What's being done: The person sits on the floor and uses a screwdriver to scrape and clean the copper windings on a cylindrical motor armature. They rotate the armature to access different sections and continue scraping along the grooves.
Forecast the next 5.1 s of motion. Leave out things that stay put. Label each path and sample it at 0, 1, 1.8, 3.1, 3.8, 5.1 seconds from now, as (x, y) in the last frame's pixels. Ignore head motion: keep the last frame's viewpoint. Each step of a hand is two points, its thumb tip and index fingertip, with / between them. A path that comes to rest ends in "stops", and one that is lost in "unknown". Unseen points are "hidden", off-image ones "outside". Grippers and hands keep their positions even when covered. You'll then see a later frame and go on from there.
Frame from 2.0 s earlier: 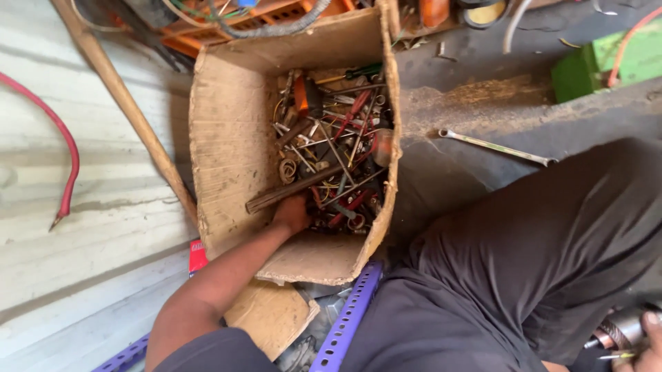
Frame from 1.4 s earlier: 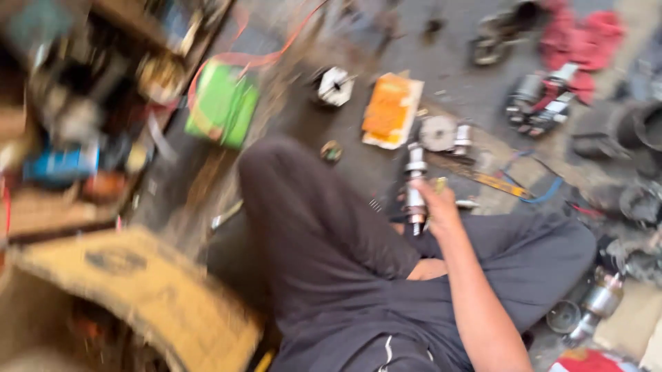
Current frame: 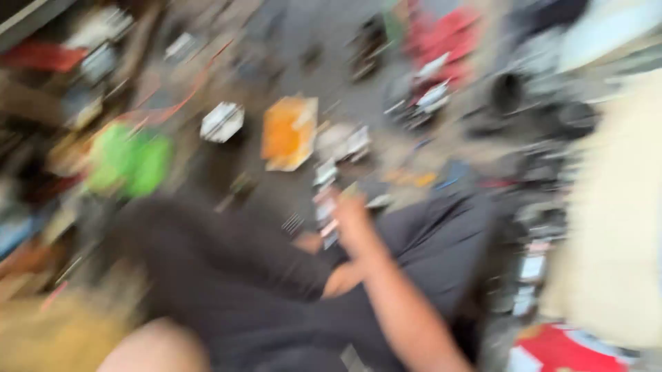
cylindrical motor armature: (327, 205) (375, 202) (350, 202) (320, 192) (318, 195) (312, 198)
blue flat scraper blade: hidden hidden (389, 208) (340, 255) (340, 256) (333, 260)
small yellow-green screwdriver: hidden (404, 200) hidden (335, 216) stops
left hand: (205, 301)/(212, 243) (377, 193)/(368, 200) (356, 204)/(367, 199) (322, 179)/(330, 168) (317, 181)/(328, 169) (312, 185)/(323, 171)
right hand: (320, 143)/(329, 148) (382, 192)/(388, 201) (387, 189)/(384, 182) (333, 246)/(335, 235) (328, 247)/(331, 235) (321, 250)/(323, 243)

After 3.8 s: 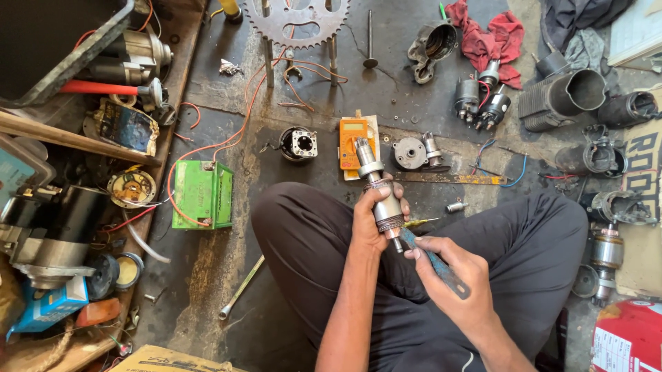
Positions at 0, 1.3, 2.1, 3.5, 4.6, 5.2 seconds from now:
blue flat scraper blade: (435, 262) (431, 267) (439, 259) (438, 271) (461, 279) (441, 272)
right hand: (419, 254)/(420, 242) (414, 259)/(415, 251) (407, 241)/(409, 233) (406, 237)/(413, 236) (420, 263)/(424, 249) (413, 252)/(421, 249)

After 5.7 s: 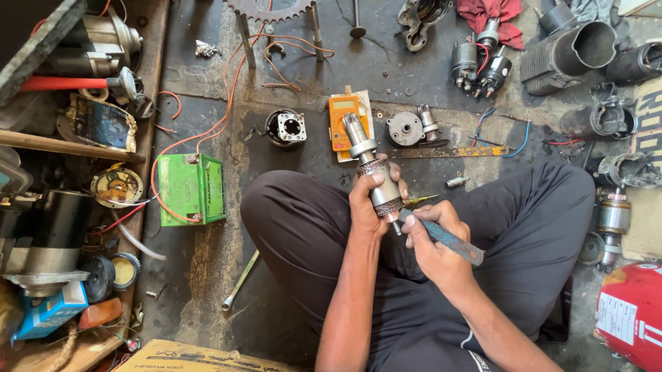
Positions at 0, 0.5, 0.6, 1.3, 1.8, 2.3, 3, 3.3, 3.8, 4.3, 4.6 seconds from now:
cylindrical motor armature: (381, 184) (382, 183) (381, 184) (379, 183) (379, 183) (383, 179) (381, 179) (380, 177) (379, 179) (366, 187) (346, 205)
blue flat scraper blade: (443, 237) (432, 253) (436, 250) (431, 253) (442, 242) (443, 237) (453, 220) (452, 225) (452, 223) (509, 248) (481, 250)
left hand: (379, 170)/(385, 148) (379, 168)/(386, 146) (378, 168)/(385, 147) (375, 167)/(383, 145) (374, 165)/(384, 145) (375, 159)/(383, 139) (377, 162)/(385, 139) (376, 162)/(384, 139) (375, 166)/(383, 142) (350, 177)/(373, 156) (332, 199)/(354, 188)
right hand: (410, 218)/(419, 220) (403, 214)/(419, 219) (406, 212)/(421, 216) (403, 215)/(415, 216) (409, 208)/(423, 209) (412, 202)/(426, 202) (411, 206)/(421, 202) (411, 205)/(425, 205) (408, 209)/(418, 206) (457, 233)/(468, 222) (439, 239)/(438, 227)

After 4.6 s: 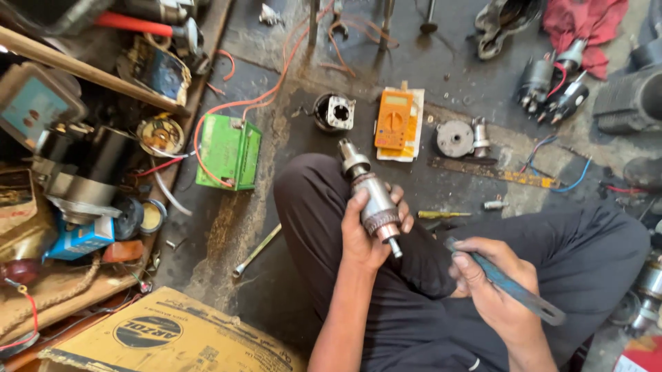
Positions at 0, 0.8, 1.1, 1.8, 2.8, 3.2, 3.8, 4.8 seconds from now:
cylindrical motor armature: (374, 203) (396, 219) (392, 214) (382, 212) (427, 150) (420, 152) (438, 140) (440, 150)
blue flat scraper blade: (505, 281) hidden hidden (439, 199) (556, 290) (552, 288) (546, 277) (485, 243)
sprocket-topped metal stand: (350, 10) (350, 10) outside (450, 125) (463, 143) stops
left hand: (362, 193)/(386, 187) (409, 212)/(405, 205) (400, 206)/(403, 198) (387, 204)/(391, 194) (446, 148)/(410, 139) (442, 173)/(450, 147) (457, 159)/(455, 141) (471, 160)/(461, 152)
right hand: (462, 259)/(463, 247) (359, 35)/outside outside (432, 180)/(436, 166) (532, 286)/(533, 256) (541, 278)/(539, 243) (508, 245)/(512, 231) (464, 221)/(468, 203)

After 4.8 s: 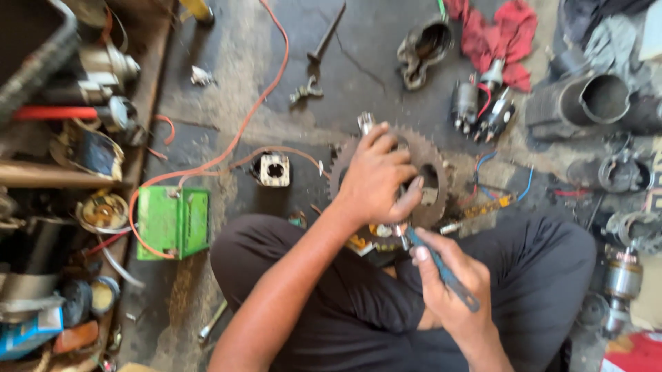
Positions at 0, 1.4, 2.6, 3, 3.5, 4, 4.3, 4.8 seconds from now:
blue flat scraper blade: (443, 270) (431, 281) (434, 285) (441, 283) stops
right hand: (420, 249)/(421, 230) (413, 243)/(421, 239) (414, 240)/(422, 240) (419, 243)/(428, 242) stops

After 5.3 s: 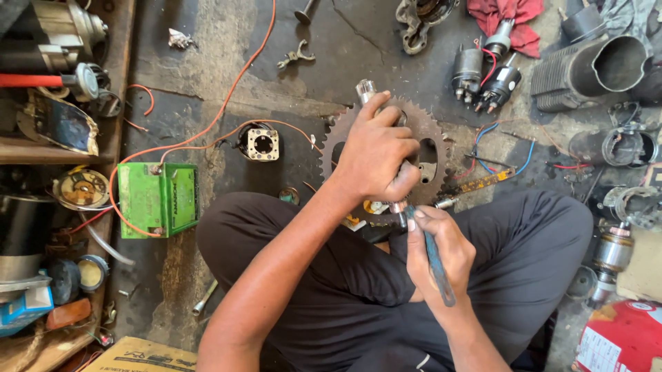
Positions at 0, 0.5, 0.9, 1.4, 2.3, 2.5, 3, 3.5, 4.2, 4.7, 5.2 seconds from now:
cylindrical motor armature: (386, 155) (384, 153) (386, 150) (389, 151) (396, 152) (397, 150) (398, 148) (396, 147) (392, 151) stops
blue flat scraper blade: (432, 256) (425, 253) (475, 264) (452, 249) (455, 252) (451, 250) (454, 249) (452, 245) (441, 255) (439, 249) (478, 264)
left hand: (411, 175)/(404, 157) (409, 173)/(404, 157) (411, 168)/(405, 152) (416, 169)/(411, 152) (428, 167)/(419, 151) (428, 166)/(419, 152) (431, 161)/(421, 149) (430, 161)/(416, 150) (423, 165)/(410, 154) (421, 166)/(410, 154) (414, 166)/(410, 150)
right hand: (411, 218)/(421, 218) (410, 220)/(417, 216) (443, 233)/(463, 219) (423, 216)/(438, 220) (428, 210)/(444, 217) (423, 206)/(436, 213) (422, 203)/(436, 212) (425, 203)/(440, 212) (419, 206)/(434, 216) (419, 206)/(434, 216) (445, 219)/(465, 222)

